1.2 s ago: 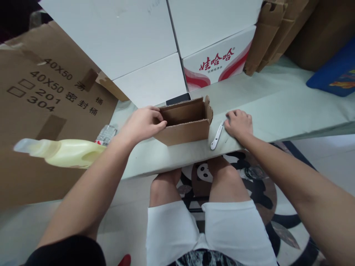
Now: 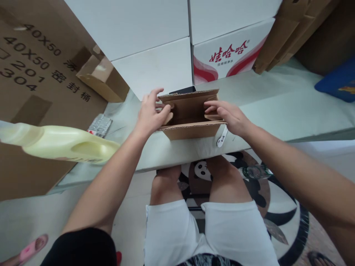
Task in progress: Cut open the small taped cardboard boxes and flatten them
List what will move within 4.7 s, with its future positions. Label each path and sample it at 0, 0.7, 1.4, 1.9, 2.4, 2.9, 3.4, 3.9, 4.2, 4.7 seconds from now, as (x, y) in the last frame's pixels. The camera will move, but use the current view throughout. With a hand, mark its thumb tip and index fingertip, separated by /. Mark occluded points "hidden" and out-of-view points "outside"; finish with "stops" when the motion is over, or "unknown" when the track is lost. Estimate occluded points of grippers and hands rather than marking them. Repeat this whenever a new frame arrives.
small taped cardboard box: (190, 115) (191, 117) (167, 95) (184, 120) (185, 121) (187, 123) (188, 122) (192, 119) (191, 118) (192, 113)
white utility knife: (222, 137) (222, 137) (222, 137) (222, 137) (222, 137) (224, 134) (225, 135) (230, 113) (235, 116) (244, 109)
left hand: (167, 106)/(165, 91) (171, 117)/(174, 107) (151, 124)/(162, 123) (170, 123)/(166, 111) (182, 115)/(184, 108) (190, 132)/(185, 109) (195, 130)/(186, 109) (194, 113)/(189, 105) (178, 103)/(179, 98) (175, 122)/(179, 116)
right hand: (217, 108)/(203, 106) (208, 108)/(206, 101) (187, 137)/(177, 115) (197, 146)/(188, 137) (220, 137)/(220, 130) (224, 140)/(222, 135) (226, 142)/(224, 136) (226, 108)/(224, 95) (233, 109)/(226, 104) (240, 112)/(227, 104)

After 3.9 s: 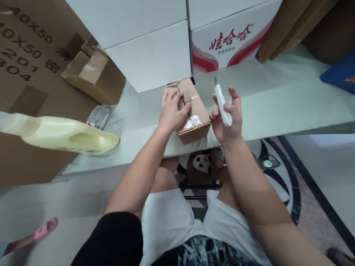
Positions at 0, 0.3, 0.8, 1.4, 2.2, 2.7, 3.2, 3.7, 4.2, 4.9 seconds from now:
small taped cardboard box: (189, 111) (187, 110) (187, 104) (188, 103) (185, 103) (185, 104) (185, 102) (187, 103) (189, 102) (181, 101)
white utility knife: (222, 103) (231, 107) (240, 98) (226, 83) (199, 108) (198, 107) (198, 110) (198, 111) (217, 106) (199, 114)
left hand: (191, 105)/(186, 96) (173, 94)/(175, 89) (170, 113)/(175, 107) (190, 133)/(189, 122) (191, 132)/(189, 122) (191, 132)/(189, 123) (192, 132)/(190, 122) (193, 133)/(191, 122) (192, 132)/(189, 120) (184, 126)/(173, 106)
right hand: (222, 99)/(221, 86) (230, 101)/(224, 96) (237, 103)/(225, 95) (233, 89)/(227, 96) (201, 111)/(204, 121) (207, 111)/(207, 123) (199, 111)/(203, 125) (202, 113)/(205, 127) (219, 111)/(215, 123) (195, 118)/(197, 106)

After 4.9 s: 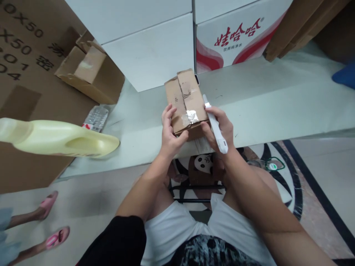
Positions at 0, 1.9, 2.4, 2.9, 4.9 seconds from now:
small taped cardboard box: (186, 104) (178, 105) (182, 110) (176, 129) (303, 15)
white utility knife: (215, 126) hidden hidden hidden (206, 122)
left hand: (189, 131)/(177, 109) (149, 123)/(153, 117) (151, 127)/(149, 133) (138, 116)/(147, 116) (129, 115)/(134, 113)
right hand: (202, 122)/(205, 110) (193, 129)/(195, 111) (206, 113)/(207, 110) (212, 112)/(209, 115) (296, 46)/(306, 31)

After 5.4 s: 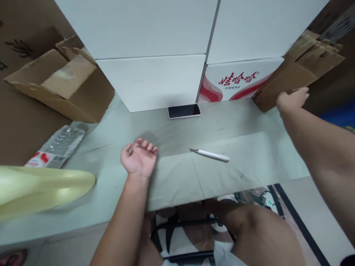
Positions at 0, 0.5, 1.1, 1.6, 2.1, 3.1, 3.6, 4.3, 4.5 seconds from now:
small taped cardboard box: (64, 87) (64, 87) (64, 87) (79, 98) (92, 92) (176, 147) (186, 152) (184, 152) (173, 132)
left hand: (131, 143)/(138, 143) (141, 142)/(146, 148) (119, 154)/(125, 160) (85, 162)/(90, 169) (88, 162)/(101, 171) (119, 142)/(133, 137) (161, 138)/(158, 125) (158, 144)/(163, 133) (132, 140)/(140, 128)

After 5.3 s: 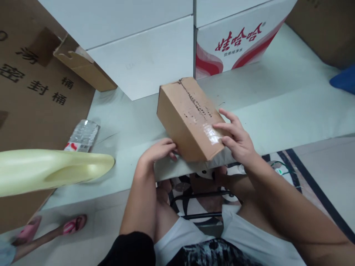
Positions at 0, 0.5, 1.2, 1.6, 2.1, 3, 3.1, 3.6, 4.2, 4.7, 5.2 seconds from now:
white utility knife: (220, 131) (220, 131) (246, 110) (236, 143) (225, 147) (229, 156) (222, 154) (220, 155) (231, 162) (240, 164) (262, 121)
small taped cardboard box: (190, 120) (178, 124) (180, 124) (178, 123) (179, 123) (181, 123) (181, 123) (181, 122) (184, 123) stops
left hand: (174, 145)/(176, 146) (168, 131)/(178, 119) (171, 131)/(180, 119) (173, 132)/(182, 121) (172, 131)/(182, 122) stops
right hand: (220, 138)/(209, 127) (204, 146)/(198, 124) (248, 119)/(232, 107) (218, 149)/(217, 147) (214, 151)/(205, 143) (217, 157)/(204, 150) (215, 157)/(203, 148) (216, 160)/(203, 151) (223, 163)/(207, 152) (227, 161)/(213, 153) (253, 130)/(244, 113)

